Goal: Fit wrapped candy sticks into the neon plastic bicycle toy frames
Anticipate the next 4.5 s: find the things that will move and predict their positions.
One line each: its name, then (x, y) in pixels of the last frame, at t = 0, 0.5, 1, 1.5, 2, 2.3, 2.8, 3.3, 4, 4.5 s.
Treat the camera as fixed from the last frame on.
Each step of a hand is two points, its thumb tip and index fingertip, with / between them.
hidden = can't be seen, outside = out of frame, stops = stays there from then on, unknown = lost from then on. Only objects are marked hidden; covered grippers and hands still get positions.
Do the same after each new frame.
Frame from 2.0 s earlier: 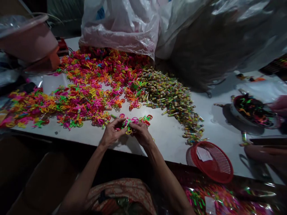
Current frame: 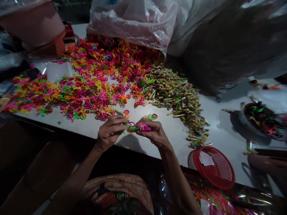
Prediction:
green toy bicycle with candy stick: (127, 127) (124, 126) (121, 123) (120, 110) hidden hidden hidden hidden hidden hidden
green toy bicycle with pink and yellow wheels: hidden (130, 135) (127, 133) (124, 125) (129, 120) (118, 113) (127, 121) (129, 124) (126, 126) hidden
pink toy bicycle with pink and green wheels: (143, 127) (148, 123) (148, 123) (149, 119) (151, 115) (147, 114) stops
green toy bicycle with red wheels: (152, 117) (152, 117) (152, 117) (152, 117) (144, 113) (136, 114) stops
wrapped candy stick: hidden hidden hidden hidden hidden (171, 110) (137, 120) (136, 123) (131, 128) hidden
left hand: (125, 130)/(131, 127) (123, 131)/(127, 130) (118, 128)/(122, 130) (117, 122)/(112, 119) (135, 120)/(128, 118) (122, 109)/(116, 109) (129, 123)/(125, 118) (131, 125)/(127, 121) (128, 127)/(124, 124) (128, 115)/(132, 109)
right hand: (133, 133)/(134, 131) (133, 133)/(131, 131) (128, 131)/(127, 128) (134, 117)/(135, 109) (149, 115)/(147, 111) (175, 114)/(169, 111) (139, 119)/(140, 119) (138, 123)/(139, 122) (132, 126)/(132, 126) (147, 117)/(144, 114)

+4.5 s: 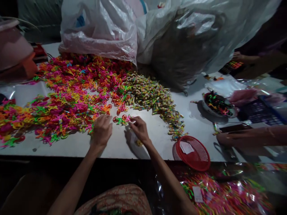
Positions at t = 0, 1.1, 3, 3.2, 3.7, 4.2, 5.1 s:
pink toy bicycle with pink and green wheels: (128, 119) (128, 119) (124, 123) (118, 124) (120, 131) (119, 133) (109, 127)
green toy bicycle with red wheels: (120, 120) (117, 130) hidden hidden hidden hidden hidden
wrapped candy stick: (131, 122) (120, 130) hidden hidden hidden hidden hidden
wrapped candy stick: hidden hidden (143, 112) (132, 122) (124, 128) (122, 131) (117, 131)
left hand: (110, 123)/(113, 117) (117, 130)/(115, 129) (127, 121)/(124, 123) (121, 125)/(117, 125) (120, 131)/(118, 129) (119, 132)/(117, 130) (108, 110)/(111, 107)
right hand: (128, 122)/(126, 119) (119, 128)/(121, 127) (143, 114)/(141, 113) (130, 123)/(130, 118) (123, 128)/(121, 129) (122, 131)/(121, 129) (142, 116)/(141, 117)

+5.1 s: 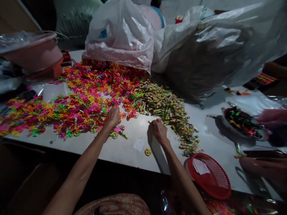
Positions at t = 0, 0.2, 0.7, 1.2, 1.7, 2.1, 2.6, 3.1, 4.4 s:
orange toy bicycle with red and pink wheels: (121, 115) (121, 113) (127, 131) (125, 131) (126, 135) (126, 136) (118, 132) hidden hidden
orange toy bicycle with red and green wheels: hidden hidden hidden hidden hidden hidden hidden (120, 112) (127, 135)
wrapped candy stick: (150, 122) (146, 124) (135, 130) (129, 133) (130, 135) (131, 137) (121, 134) (126, 136) hidden
wrapped candy stick: hidden hidden hidden hidden hidden hidden hidden (144, 111) (131, 134)
left hand: (119, 114)/(123, 111) (122, 113)/(122, 110) (125, 128)/(121, 125) (125, 133)/(122, 126) (126, 134)/(122, 132) (126, 135)/(124, 133) (116, 130)/(112, 128) (123, 116)/(125, 115) (129, 137)/(130, 131)
right hand: (153, 124)/(151, 125) (146, 126)/(145, 127) (133, 131)/(133, 126) (129, 134)/(126, 132) (131, 132)/(132, 131) (131, 133)/(132, 134) (126, 133)/(125, 133) (144, 116)/(142, 115) (133, 134)/(133, 132)

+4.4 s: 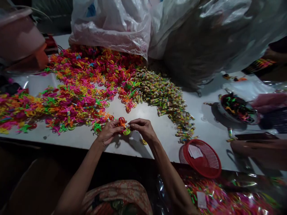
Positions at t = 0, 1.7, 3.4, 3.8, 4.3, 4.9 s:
pink toy bicycle with yellow and red wheels: hidden (129, 110) (124, 126) (120, 129) (122, 128) (121, 126)
wrapped candy stick: hidden hidden (135, 120) (135, 124) (128, 129) (126, 127)
left hand: (126, 128)/(126, 122) (131, 113)/(131, 110) (125, 119)/(126, 120) (121, 119)/(123, 122) (124, 122)/(122, 122) (124, 128)/(120, 121)
right hand: (130, 125)/(130, 123) (146, 106)/(143, 104) (137, 118)/(139, 119) (136, 123)/(139, 124) (130, 125)/(131, 127) (126, 124)/(128, 128)

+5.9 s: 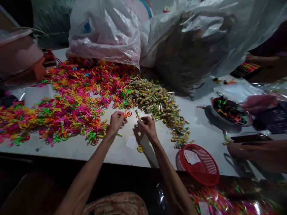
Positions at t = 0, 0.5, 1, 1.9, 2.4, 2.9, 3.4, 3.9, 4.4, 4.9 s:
orange toy bicycle with red wheels: (126, 116) (126, 129) (124, 131) hidden hidden hidden hidden hidden hidden hidden
pink toy bicycle with green and red wheels: hidden hidden hidden hidden hidden (123, 128) (124, 140) (121, 143) (119, 143) hidden
wrapped candy stick: (138, 116) (130, 129) (129, 131) (119, 134) (119, 134) hidden hidden hidden hidden hidden
wrapped candy stick: hidden (137, 114) (137, 114) (137, 113) (138, 120) (136, 122) (129, 136) (125, 141) (123, 143) (119, 135)
left hand: (126, 115)/(124, 115) (127, 129)/(124, 128) (125, 131)/(122, 130) (108, 100)/(108, 96) (120, 104)/(121, 102) (125, 133)/(122, 126) (127, 143)/(127, 137) (125, 145)/(124, 139) (122, 145)/(122, 141) (107, 120)/(109, 115)
right hand: (136, 120)/(137, 119) (130, 127)/(130, 129) (128, 128)/(128, 130) (138, 116)/(138, 116) (140, 120)/(140, 121) (135, 124)/(134, 124) (130, 137)/(131, 138) (126, 140)/(128, 142) (123, 142)/(123, 144) (154, 118)/(152, 116)

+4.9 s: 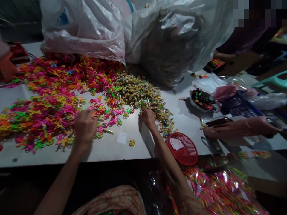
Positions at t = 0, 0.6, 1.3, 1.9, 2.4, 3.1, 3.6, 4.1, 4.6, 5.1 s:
green and blue toy bicycle with pink wheels: hidden (117, 121) (118, 132) (112, 134) (112, 136) (104, 133) (108, 136) (105, 136) (101, 129) (101, 129)
pink toy bicycle with pink and red wheels: (117, 112) (117, 112) (117, 112) (117, 112) (117, 112) (117, 112) (117, 112) (117, 112) (117, 112) (117, 118)
wrapped candy stick: (142, 112) (128, 129) (123, 132) (116, 132) (116, 134) (108, 132) (112, 134) (109, 135) (109, 131) (109, 131)
left hand: (96, 118)/(97, 113) (118, 122)/(119, 120) (121, 133)/(118, 132) (115, 133)/(112, 131) (113, 136)/(112, 134) (108, 134)/(107, 131) (109, 136)/(108, 135) (107, 137)/(107, 136) (80, 117)/(81, 110) unknown
right hand: (142, 112)/(141, 111) (127, 127)/(131, 126) (123, 129)/(123, 130) (116, 132)/(116, 132) (115, 133)/(116, 133) (110, 132)/(111, 132) (111, 134)/(111, 134) (106, 135)/(107, 136) (135, 117)/(133, 116) (116, 126)/(116, 125)

